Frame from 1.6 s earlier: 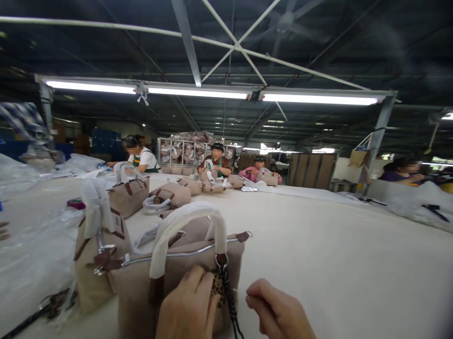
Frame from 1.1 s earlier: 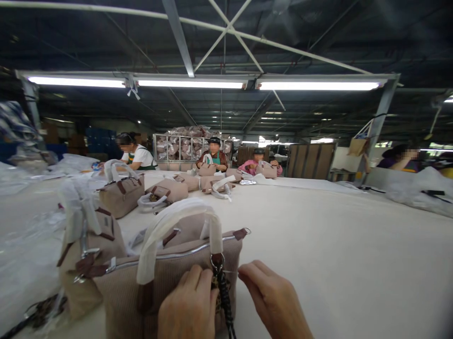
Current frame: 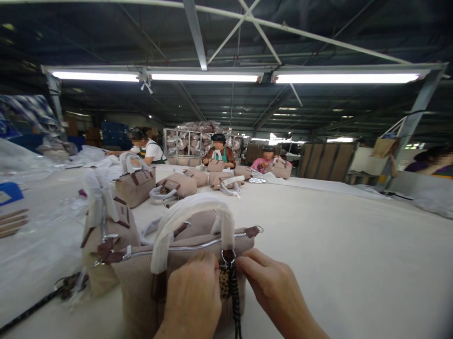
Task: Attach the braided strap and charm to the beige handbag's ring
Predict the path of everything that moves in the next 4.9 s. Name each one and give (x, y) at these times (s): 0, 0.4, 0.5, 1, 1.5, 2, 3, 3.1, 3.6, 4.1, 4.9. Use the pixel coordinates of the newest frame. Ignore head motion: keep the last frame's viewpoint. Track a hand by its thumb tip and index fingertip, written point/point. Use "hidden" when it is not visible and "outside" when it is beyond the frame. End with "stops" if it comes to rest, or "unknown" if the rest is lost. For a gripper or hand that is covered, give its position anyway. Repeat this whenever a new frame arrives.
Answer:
beige handbag with wrapped handles: (183, 287) (182, 283) (183, 280) (184, 279) (185, 281) (184, 280) (186, 283) (186, 283) (185, 282) (186, 281) (186, 273)
black braided strap with leopard charm: (230, 282) (228, 283) (228, 283) (226, 285) (229, 291) (233, 285) (243, 292) (244, 293) (237, 286) (232, 292) (228, 282)
left hand: (209, 268)/(216, 277) (210, 261)/(220, 269) (210, 264)/(221, 273) (201, 258)/(216, 262) (203, 255)/(212, 260) (213, 247)/(217, 251) (220, 262)/(230, 255) (219, 261)/(229, 253) (214, 258)/(223, 246) (219, 270)/(216, 248) (220, 274)/(208, 248)
right hand: (243, 264)/(239, 274) (240, 263)/(235, 272) (238, 263)/(236, 271) (240, 259)/(235, 266) (230, 262)/(230, 258) (229, 259)/(230, 262) (232, 259)/(224, 260) (232, 260)/(225, 260) (234, 261)/(230, 267) (230, 263)/(227, 268) (224, 253)/(222, 263)

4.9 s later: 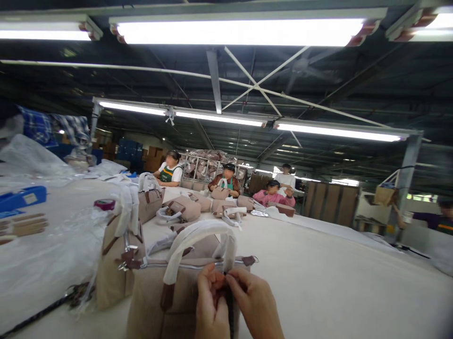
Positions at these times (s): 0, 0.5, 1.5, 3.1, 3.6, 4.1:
beige handbag with wrapped handles: (183, 303) (178, 301) (184, 296) (189, 283) (189, 287) (195, 283)
black braided strap with leopard charm: (230, 304) (228, 297) (223, 300) (228, 301) (230, 317) (236, 320)
left hand: (223, 296)/(213, 271) (223, 289)/(231, 275) (221, 258)/(217, 269) (230, 278)/(234, 301) (214, 285)/(220, 288) (234, 293)/(223, 309)
right hand: (229, 275)/(225, 287) (228, 271)/(228, 283) (260, 272)/(252, 269) (239, 274)/(234, 285) (238, 284)/(234, 292) (240, 299)/(233, 306)

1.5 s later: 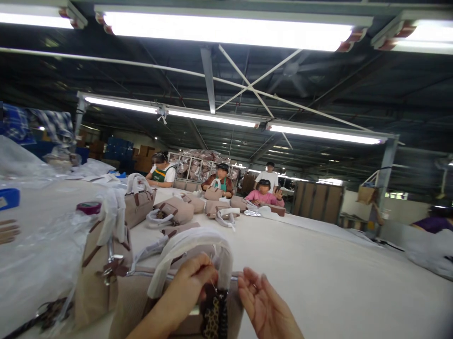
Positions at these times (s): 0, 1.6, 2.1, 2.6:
beige handbag with wrapped handles: (173, 311) (180, 295) (180, 300) (186, 295)
black braided strap with leopard charm: (216, 313) (222, 313) (224, 330) (230, 333)
left hand: (214, 266)/(210, 278) (224, 287)/(228, 313) (206, 295)/(213, 298) (228, 303)/(216, 321)
right hand: (255, 279)/(246, 276) (233, 282)/(228, 294) (233, 293)/(228, 302) (234, 309)/(227, 317)

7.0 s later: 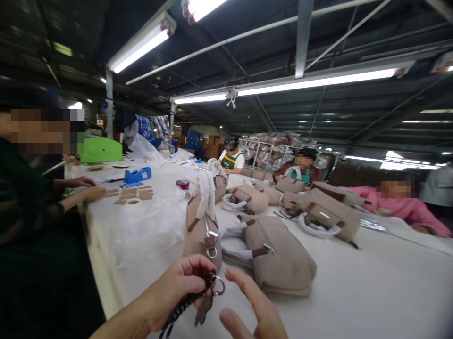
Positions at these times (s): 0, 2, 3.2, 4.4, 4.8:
beige handbag with wrapped handles: (277, 254) (277, 254) outside (310, 323) (309, 318)
black braided strap with leopard charm: (198, 299) hidden outside outside outside
left hand: (204, 294)/(215, 276) (177, 283)/(187, 273) (289, 318)/(323, 322) outside outside
right hand: (223, 313)/(226, 276) (260, 291)/(241, 266) (398, 254)/(392, 265) outside outside

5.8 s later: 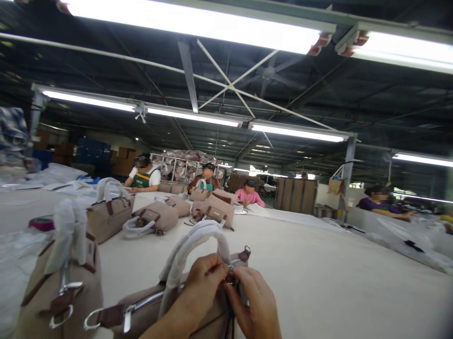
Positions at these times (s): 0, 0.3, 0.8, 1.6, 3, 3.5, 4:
beige handbag with wrapped handles: (180, 315) (180, 314) (185, 309) (182, 313) (187, 308) (184, 313) (186, 313)
left hand: (231, 266)/(222, 278) (227, 266)/(223, 268) (229, 240)/(221, 252) (221, 277)/(220, 286) (233, 260)/(232, 267) (228, 259)/(228, 267) (229, 260)/(228, 269)
right hand: (230, 284)/(229, 274) (228, 289)/(227, 277) (228, 301)/(229, 294) (225, 293)/(226, 287) (232, 290)/(229, 288) (234, 288)/(230, 285) (233, 289)/(231, 289)

